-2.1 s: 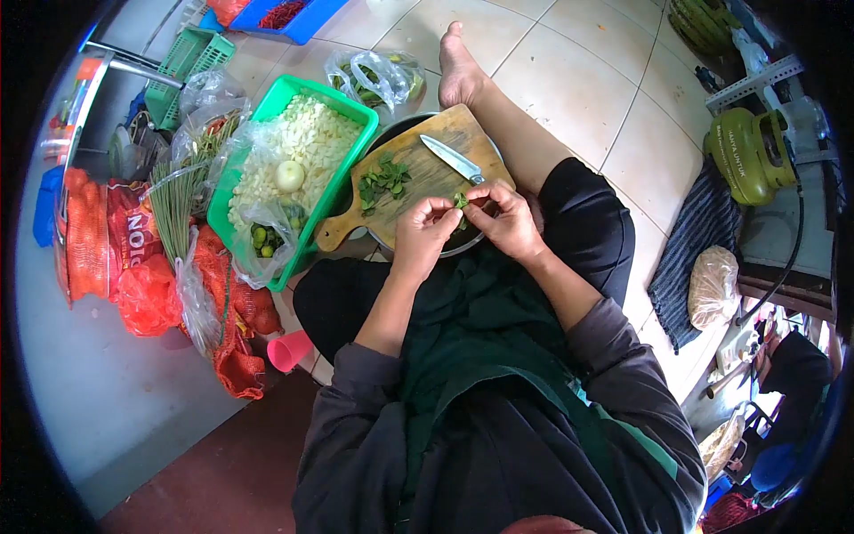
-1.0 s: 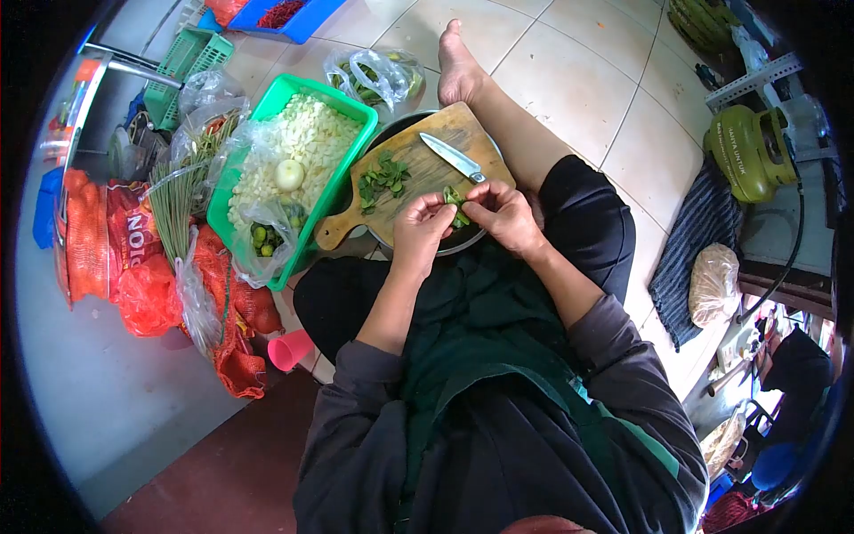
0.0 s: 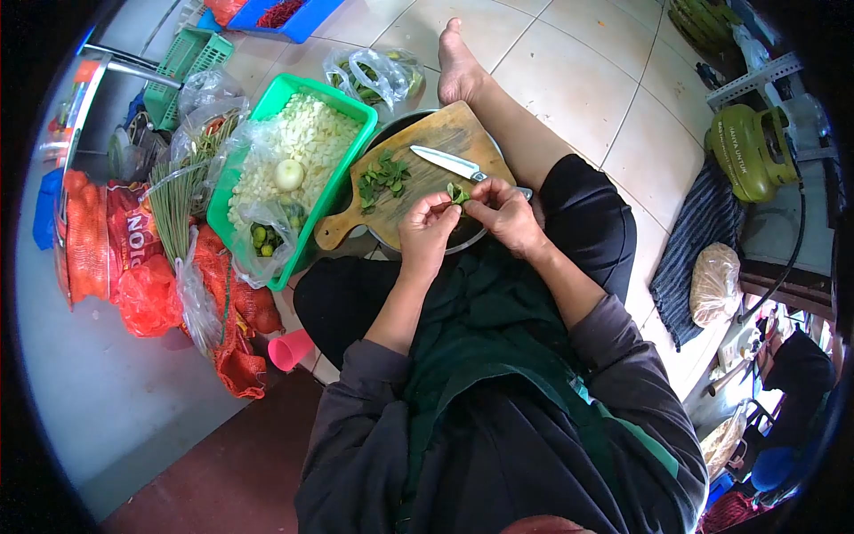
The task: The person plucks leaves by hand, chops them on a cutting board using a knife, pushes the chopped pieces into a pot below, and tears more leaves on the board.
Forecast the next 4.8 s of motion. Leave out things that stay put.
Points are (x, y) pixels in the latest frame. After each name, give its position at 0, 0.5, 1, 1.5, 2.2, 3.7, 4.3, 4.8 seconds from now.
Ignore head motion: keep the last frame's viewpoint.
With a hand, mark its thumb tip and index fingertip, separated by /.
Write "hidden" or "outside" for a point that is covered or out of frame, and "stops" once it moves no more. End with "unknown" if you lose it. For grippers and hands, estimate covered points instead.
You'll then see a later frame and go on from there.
kitchen knife with pale blue handle: (462, 167) (462, 167) (462, 167) (462, 167) (463, 167) (446, 148) stops
small bunch of green leaves: (458, 195) (456, 198) (456, 202) (457, 202) (446, 184) hidden (435, 181) (433, 178)
left hand: (456, 208)/(450, 195) (459, 209)/(456, 197) (458, 215)/(456, 212) (459, 210)/(456, 204) (440, 185)/(438, 181) (443, 179)/(437, 181) (441, 179)/(438, 175) (441, 179)/(438, 174)
right hand: (465, 207)/(469, 197) (467, 208)/(469, 199) (464, 211)/(467, 203) (463, 212)/(465, 206) (483, 192)/(479, 177) (457, 170)/(456, 146) (460, 173)/(457, 156) (461, 171)/(460, 157)

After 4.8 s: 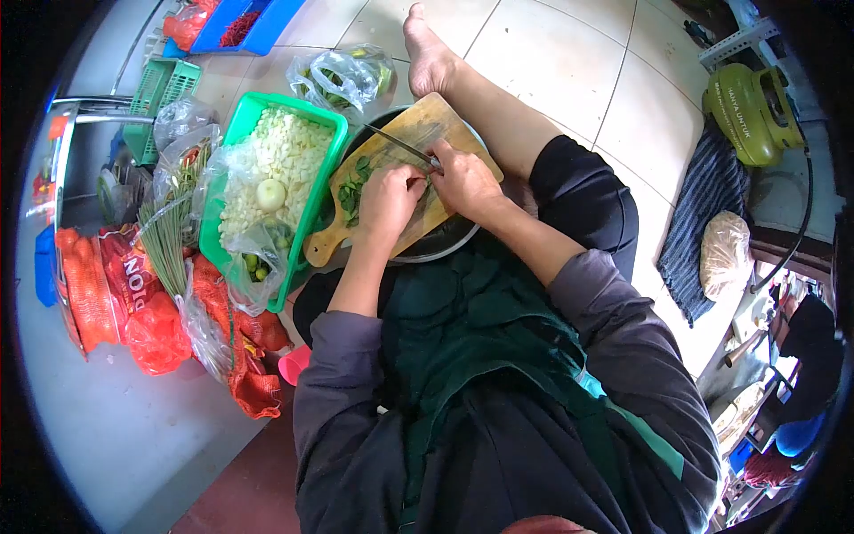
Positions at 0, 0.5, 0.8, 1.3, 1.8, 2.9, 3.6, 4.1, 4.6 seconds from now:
kitchen knife with pale blue handle: (416, 154) (419, 152) (413, 153) (418, 153) (450, 151) (453, 196) (440, 178) (434, 174) (432, 171)
right hand: (441, 170)/(438, 154) (440, 170)/(432, 152) (441, 170)/(433, 152) (439, 173)/(436, 151) (472, 172)/(475, 150) (486, 239)/(475, 206) (471, 217)/(461, 190) (464, 215)/(453, 182) (467, 215)/(451, 182)

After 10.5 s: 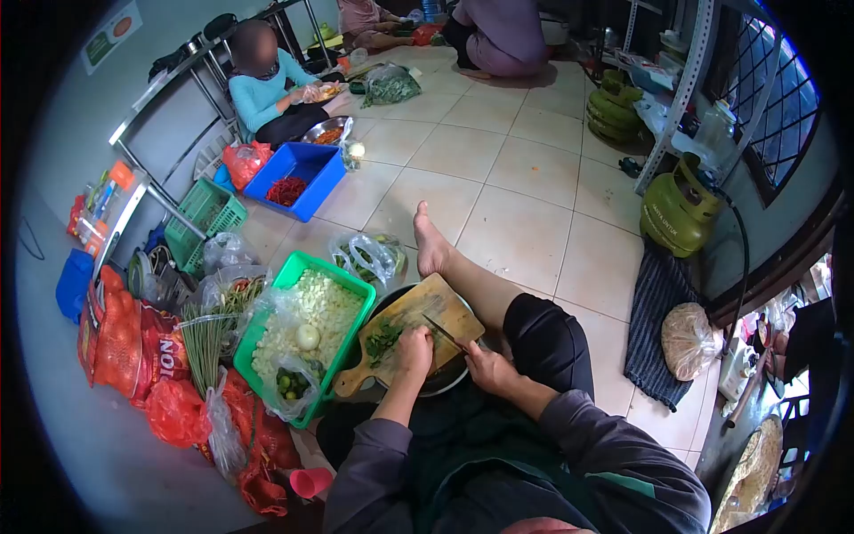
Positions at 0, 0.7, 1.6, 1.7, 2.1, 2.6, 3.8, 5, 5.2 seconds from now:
kitchen knife with pale blue handle: (450, 336) (448, 335) (443, 336) (442, 337) (441, 338) (437, 338) (425, 325) (437, 340) (426, 331)
right hand: (467, 361)/(463, 337) (466, 358)/(459, 337) (465, 358)/(457, 340) (465, 359)/(457, 341) (465, 361)/(455, 341) (461, 364)/(449, 342) (448, 354)/(438, 333) (459, 362)/(448, 343) (452, 359)/(442, 339)

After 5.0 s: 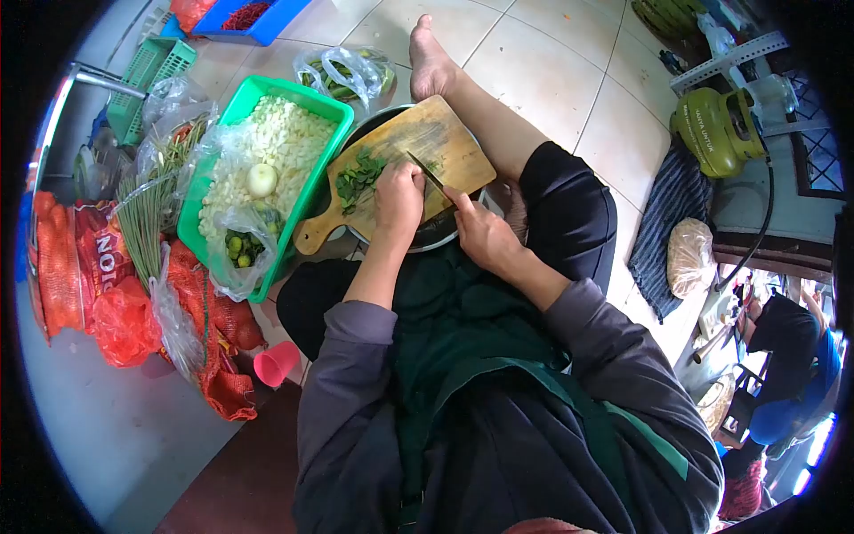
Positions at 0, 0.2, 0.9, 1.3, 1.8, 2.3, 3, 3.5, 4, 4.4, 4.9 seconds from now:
kitchen knife with pale blue handle: (435, 182) (421, 168) (429, 172) (418, 166) (421, 170) (424, 173) (422, 168) (423, 172) (421, 170) stops
right hand: (462, 214)/(451, 187) (452, 207)/(441, 181) (452, 206)/(447, 179) (443, 205)/(436, 180) (448, 211)/(440, 180) (449, 212)/(441, 180) (445, 205)/(433, 177) (444, 203)/(435, 172) (446, 203)/(437, 174) (443, 207)/(434, 178) (446, 211)/(436, 181)

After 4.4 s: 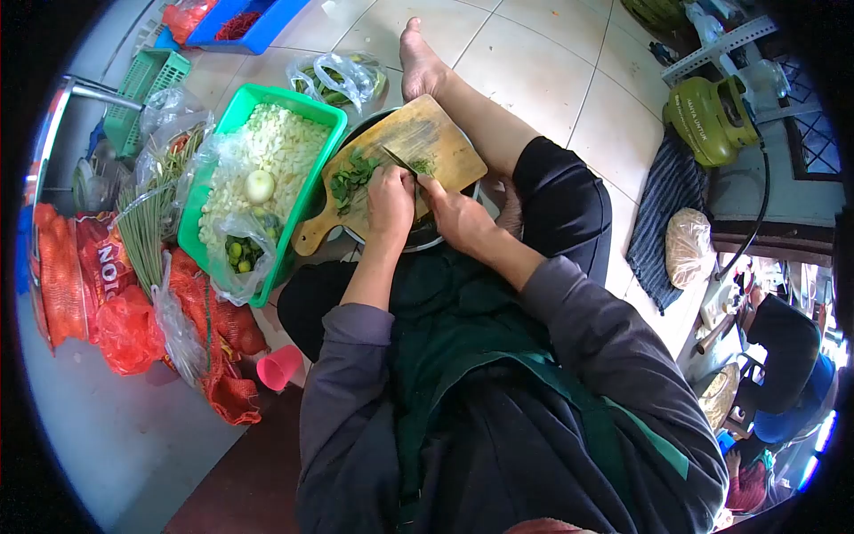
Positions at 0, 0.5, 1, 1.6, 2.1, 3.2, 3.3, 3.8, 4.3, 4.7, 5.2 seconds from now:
kitchen knife with pale blue handle: (410, 170) (409, 172) (431, 190) (437, 176) (443, 163) (428, 185) (428, 188) (410, 172) (403, 167) (411, 179) (409, 176)
right hand: (438, 205)/(428, 178) (440, 210)/(429, 180) (463, 229)/(451, 196) (463, 211)/(455, 184) (465, 200)/(461, 174) (454, 227)/(447, 192) (454, 227)/(446, 192) (441, 211)/(426, 182) (434, 206)/(420, 176) (444, 214)/(431, 189) (441, 212)/(427, 186)

